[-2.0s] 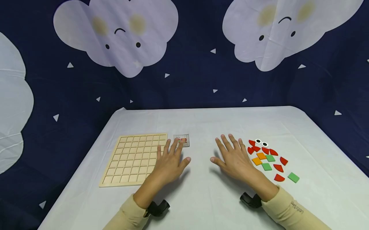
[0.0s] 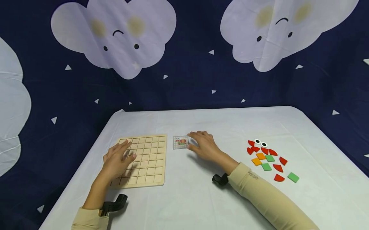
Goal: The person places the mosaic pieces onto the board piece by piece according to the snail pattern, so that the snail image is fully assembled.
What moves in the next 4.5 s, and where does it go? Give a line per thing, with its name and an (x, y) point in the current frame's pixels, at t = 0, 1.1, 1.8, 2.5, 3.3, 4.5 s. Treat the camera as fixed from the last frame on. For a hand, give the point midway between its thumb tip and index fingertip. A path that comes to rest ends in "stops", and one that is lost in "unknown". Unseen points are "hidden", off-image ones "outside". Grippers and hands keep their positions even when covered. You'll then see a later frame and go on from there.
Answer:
wooden grid board: (136, 160) (136, 160) (136, 161) (144, 162) (176, 161) (201, 159)
snail pattern card: (180, 142) (180, 142) (181, 142) (189, 143) (212, 142) (233, 141)
left hand: (133, 149) (116, 154) (114, 160) (118, 162) (150, 161) (176, 157)
right hand: (188, 140) (182, 141) (181, 142) (191, 143) (216, 143) (237, 142)

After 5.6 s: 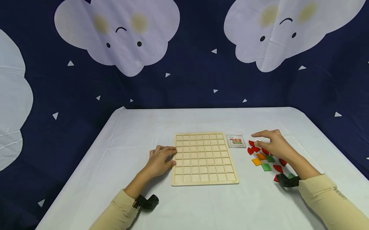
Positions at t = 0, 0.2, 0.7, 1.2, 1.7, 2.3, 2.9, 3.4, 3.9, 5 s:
red quarter-circle piece: (283, 162) (283, 162) (283, 162) (283, 162) (281, 161) (280, 165) (277, 162) (265, 157) (236, 150) (215, 146)
right hand: (254, 140) (262, 143) (277, 151) (287, 160) (281, 160) (284, 165) (278, 163) (265, 158) (237, 151) (215, 147)

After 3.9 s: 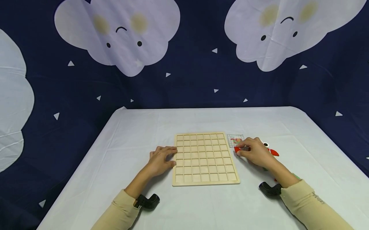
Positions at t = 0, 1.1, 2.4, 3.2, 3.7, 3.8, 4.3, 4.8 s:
red quarter-circle piece: (237, 149) (215, 145) stops
right hand: (238, 150) (216, 147) (225, 145) (259, 154) (260, 151) (260, 150) (255, 142) (255, 143)

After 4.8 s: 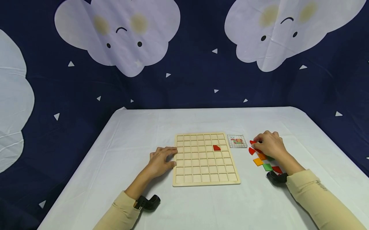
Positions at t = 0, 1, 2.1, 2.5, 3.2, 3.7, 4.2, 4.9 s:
red quarter-circle piece: (253, 142) (251, 143) (219, 152) stops
right hand: (255, 143) (250, 142) (218, 153) (217, 154) (218, 154) (240, 149) (253, 158) (257, 163)

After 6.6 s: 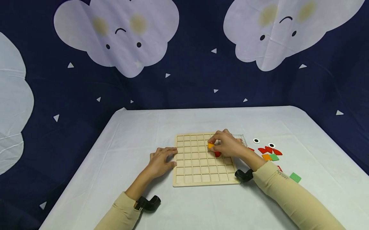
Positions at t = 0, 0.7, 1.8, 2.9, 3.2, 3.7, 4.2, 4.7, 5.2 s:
orange square piece: (266, 157) (266, 157) hidden (266, 157) (266, 158) (263, 156) (240, 150) (219, 150) (211, 153)
right hand: (210, 146) (207, 148) (249, 148) (268, 159) (268, 159) (265, 157) (244, 152) (222, 151) (212, 155)

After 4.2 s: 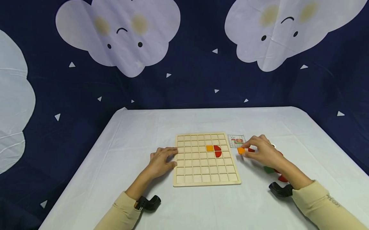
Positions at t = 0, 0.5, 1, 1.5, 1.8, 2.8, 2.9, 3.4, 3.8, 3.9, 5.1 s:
orange square piece: (241, 150) (220, 150) (211, 153) stops
red quarter-circle piece: (251, 150) (251, 150) (251, 150) (251, 150) (251, 150) (251, 150) (251, 150) (251, 151) (248, 151) (247, 151) (242, 152)
right hand: (244, 152) (223, 152) (213, 155) (212, 156) (212, 156) (247, 148) (250, 149) (254, 150) (250, 151) (250, 151) (246, 153)

